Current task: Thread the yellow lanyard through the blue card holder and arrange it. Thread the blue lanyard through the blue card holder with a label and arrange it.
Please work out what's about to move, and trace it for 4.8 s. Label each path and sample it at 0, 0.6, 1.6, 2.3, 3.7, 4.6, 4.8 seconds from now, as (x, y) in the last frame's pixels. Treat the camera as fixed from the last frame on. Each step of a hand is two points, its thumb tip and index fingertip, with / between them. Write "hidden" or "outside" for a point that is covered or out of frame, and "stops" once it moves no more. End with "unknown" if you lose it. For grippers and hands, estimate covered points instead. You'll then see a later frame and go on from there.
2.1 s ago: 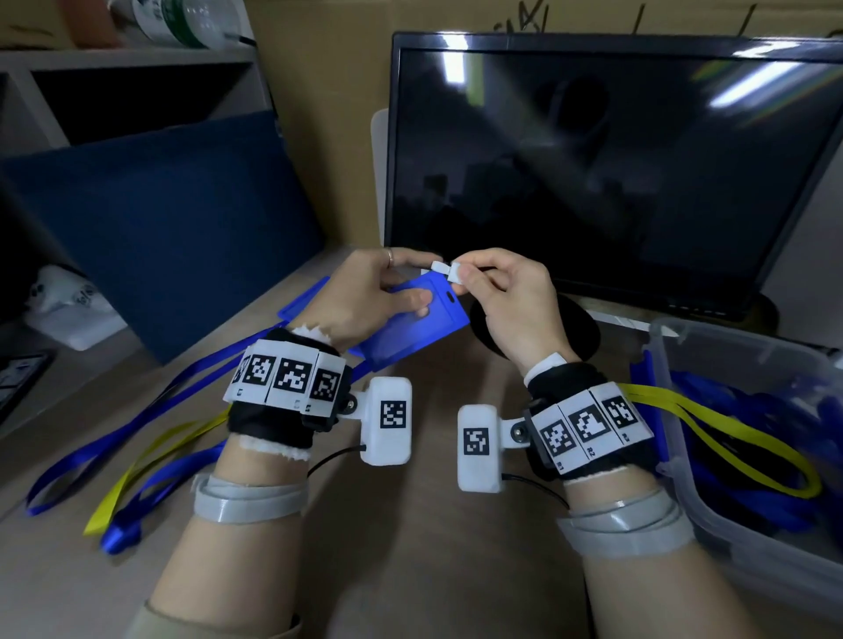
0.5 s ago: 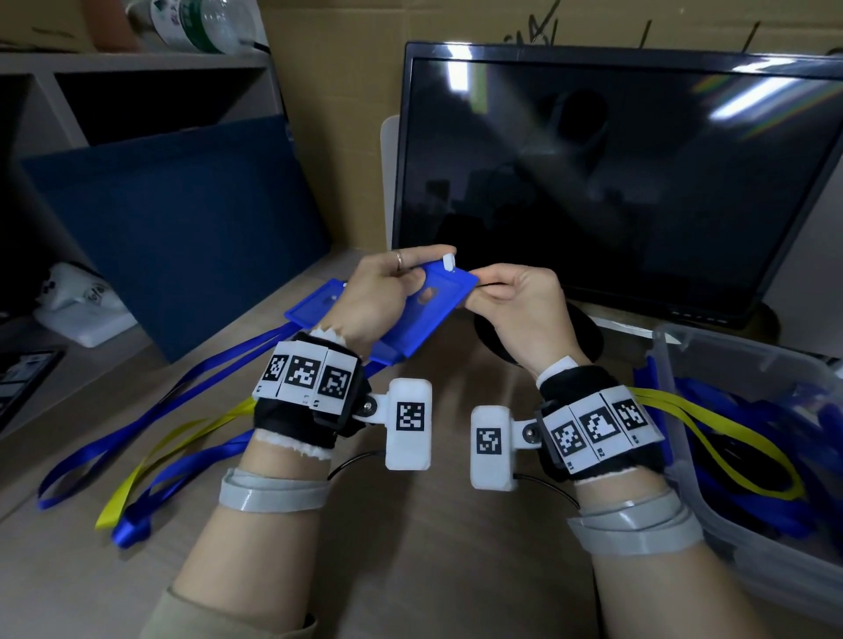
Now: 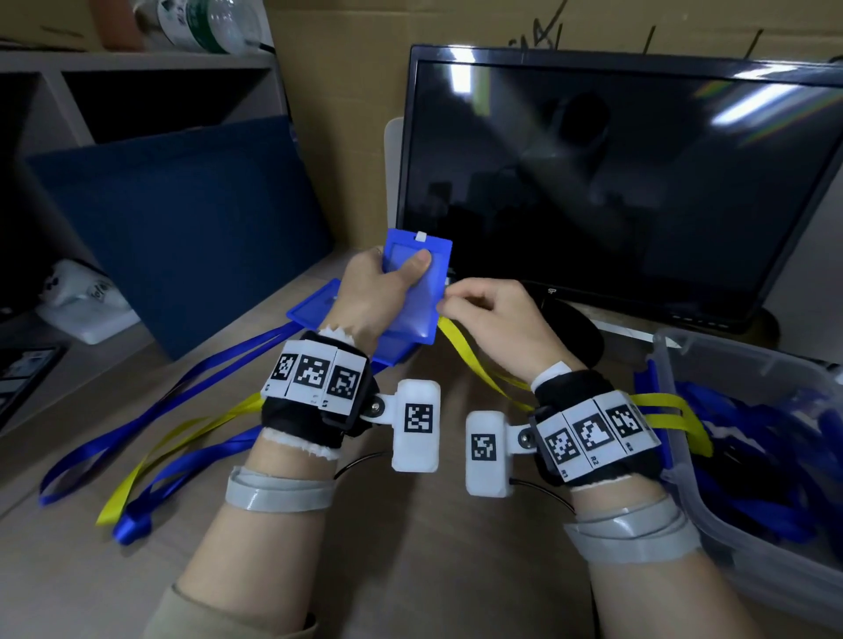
plain blue card holder: (416, 286) (456, 271) (450, 355) (462, 353) stops
yellow lanyard: (507, 389) (394, 412) (362, 494) (539, 501) stops
left hand: (427, 252)/(424, 265) (408, 287)/(404, 312) (394, 359)/(379, 371) outside outside outside outside
right hand: (442, 303)/(436, 315) (465, 296)/(457, 316) (464, 358)/(460, 360) outside outside outside outside

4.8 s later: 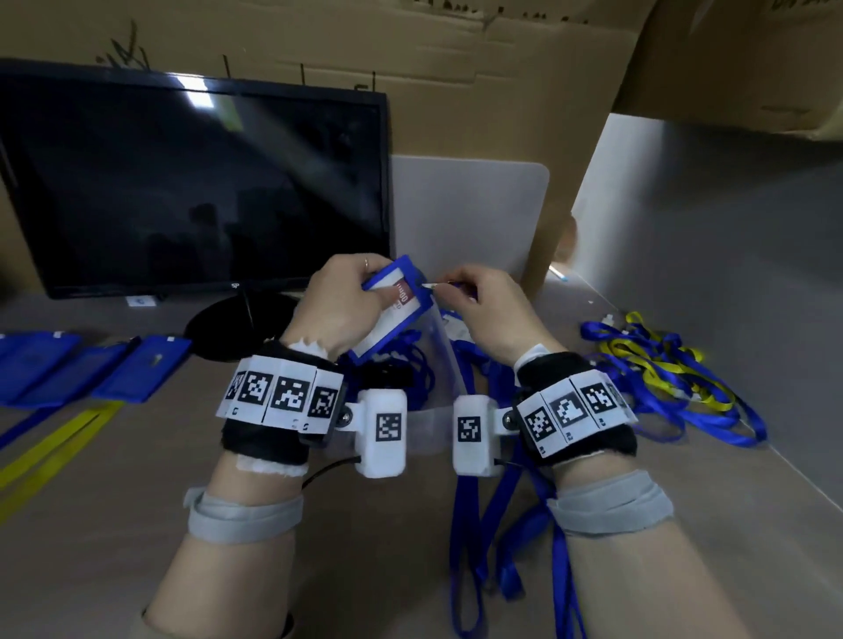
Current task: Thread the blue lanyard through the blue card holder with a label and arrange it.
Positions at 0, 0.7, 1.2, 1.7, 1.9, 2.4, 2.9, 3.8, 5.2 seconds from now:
blue card holder with label: (391, 307) (318, 291) (332, 307) (287, 308) (293, 307) (300, 308) (327, 308) (584, 352) (573, 380)
blue lanyard with metal clip: (560, 560) (455, 477) (460, 492) (444, 302) (444, 301) (401, 255) (384, 366) stops
blue lanyard with white clip: hidden hidden hidden hidden hidden hidden hidden (648, 385) (650, 365)
left hand: (409, 285)/(414, 281) (331, 277)/(333, 279) (357, 278)/(358, 272) (292, 264)/(294, 281) (296, 265)/(298, 282) (305, 264)/(308, 282) (342, 259)/(342, 291) (589, 330)/(608, 325) (615, 339)/(606, 347)
right hand: (438, 283)/(432, 282) (358, 277)/(352, 274) (348, 270)/(359, 275) (411, 272)/(415, 271) (437, 238)/(427, 269) (409, 242)/(394, 277) (393, 273)/(395, 293) (659, 428)/(629, 417) (629, 340)/(624, 364)

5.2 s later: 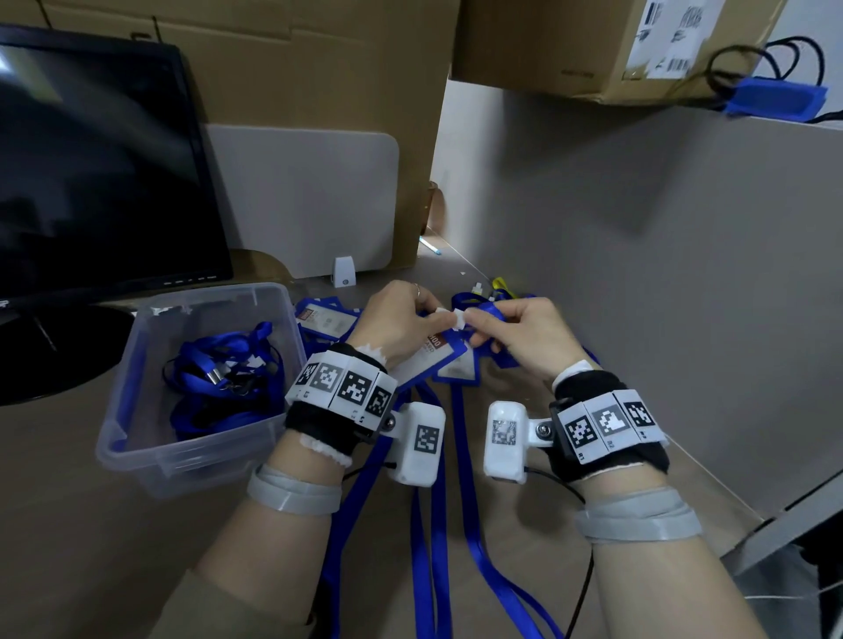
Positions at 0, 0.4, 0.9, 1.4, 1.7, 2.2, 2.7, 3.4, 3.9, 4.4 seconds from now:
blue card holder with label: (424, 356) (416, 350) (368, 332) (128, 330) (56, 346) (65, 347) (70, 339) (26, 303) outside outside
blue lanyard with white clip: (490, 329) (480, 329) (418, 297) (299, 496) (182, 358) (181, 349) (168, 347) (150, 363) outside outside
left hand: (457, 309)/(451, 318) (440, 297)/(441, 305) (385, 296)/(384, 272) (126, 288)/(129, 270) (51, 292)/(62, 275) (44, 292)/(66, 271) (30, 287)/(76, 269) outside/(9, 265) outside outside
right hand: (470, 308)/(469, 332) (496, 310)/(506, 289) (403, 271)/(399, 262) (155, 257)/(148, 248) (93, 272)/(86, 261) (99, 293)/(92, 277) (95, 317)/(108, 306) (20, 318)/(29, 320) outside outside

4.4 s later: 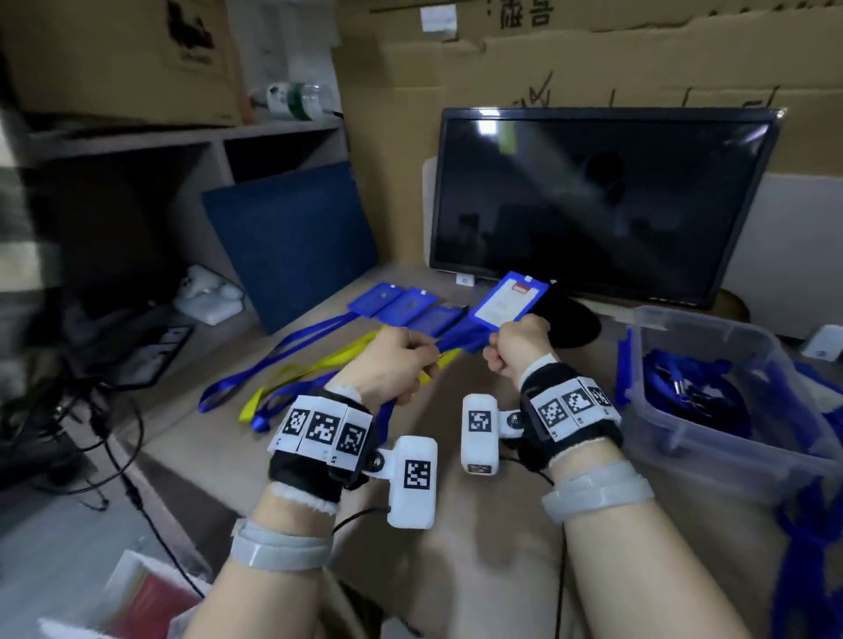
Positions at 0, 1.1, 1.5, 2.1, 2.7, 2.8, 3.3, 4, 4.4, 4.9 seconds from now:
blue card holder with label: (510, 302) (511, 336) (511, 348) stops
blue lanyard with white clip: (385, 415) (474, 429) stops
blue card holder with label: outside outside outside outside (793, 354) (767, 363) (733, 320) (701, 356) (714, 365) outside
blue lanyard with white clip: outside outside outside outside outside outside outside (807, 295) (786, 380) (786, 380)
left hand: (433, 351)/(438, 362) (643, 320)/(649, 327) outside outside (808, 319)/(812, 331) (785, 330)/(786, 333) (728, 293)/(731, 293) (699, 326)/(704, 327) (722, 332)/(724, 336) outside
right hand: (509, 330)/(501, 331) (675, 305)/(653, 298) outside outside (833, 328)/(835, 322) (815, 312)/(811, 304) (783, 295)/(736, 329) (830, 290)/(826, 282) (802, 339)/(791, 316) outside

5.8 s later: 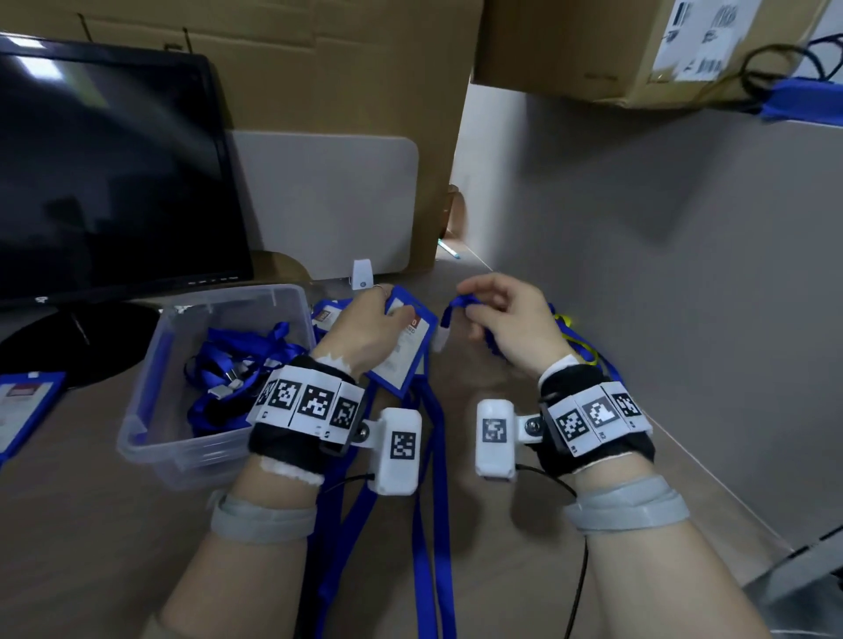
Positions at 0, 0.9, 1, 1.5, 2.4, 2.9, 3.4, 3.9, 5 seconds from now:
blue card holder with label: (402, 343) (409, 361) (410, 362) (311, 347) (179, 326) (179, 328) (176, 321) (175, 349) (183, 316)
blue lanyard with white clip: (474, 314) (495, 342) (496, 371) (400, 348) (272, 345) (270, 346) (266, 351) (266, 337) (271, 343)
left hand: (412, 301)/(410, 304) (435, 305)/(435, 313) (436, 308)/(439, 313) (324, 274)/(338, 283) (148, 273)/(189, 274) (169, 268)/(189, 281) (167, 273)/(180, 276) (197, 292)/(205, 312) (173, 273)/(183, 279)
right hand: (473, 310)/(461, 294) (472, 279)/(445, 270) (438, 287)/(432, 277) (355, 255)/(346, 244) (221, 270)/(220, 262) (205, 284)/(197, 270) (204, 280)/(194, 260) (227, 273)/(193, 267) (201, 290)/(204, 278)

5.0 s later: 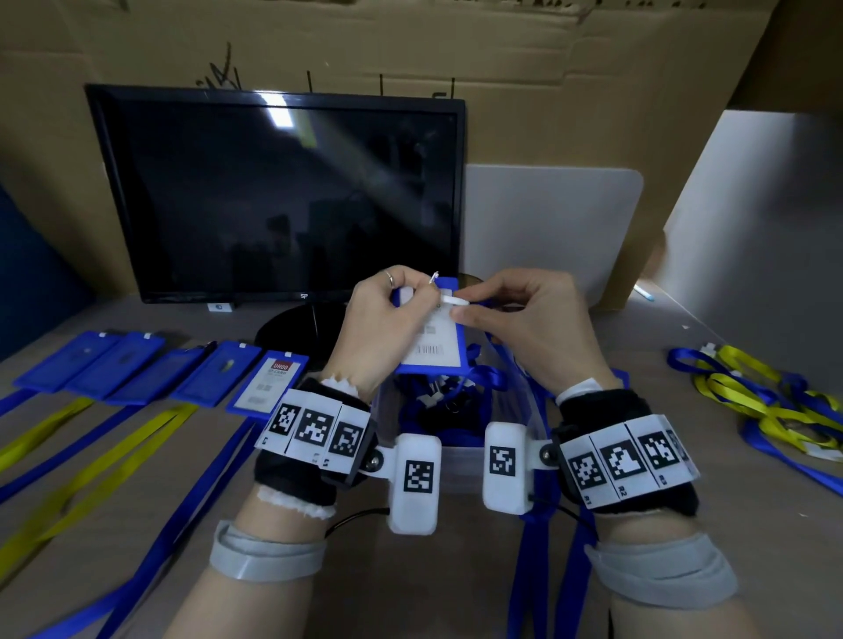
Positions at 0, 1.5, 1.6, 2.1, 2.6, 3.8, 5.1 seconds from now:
blue card holder with label: (432, 329) (413, 306) (413, 306) (415, 322) (420, 313) (425, 333) (425, 300)
blue lanyard with white clip: (511, 369) (499, 354) (498, 353) (502, 351) (504, 351) (512, 360) (472, 388)
left hand: (432, 289)/(438, 296) (431, 298)/(434, 291) (429, 298)/(432, 291) (430, 297)/(426, 296) (437, 296)/(431, 294) (443, 309)/(443, 288) (428, 253)/(432, 263)
right hand: (457, 309)/(461, 297) (469, 295)/(449, 296) (470, 294)/(451, 293) (475, 290)/(464, 278) (459, 298)/(458, 282) (466, 303)/(460, 288) (435, 350)/(436, 355)

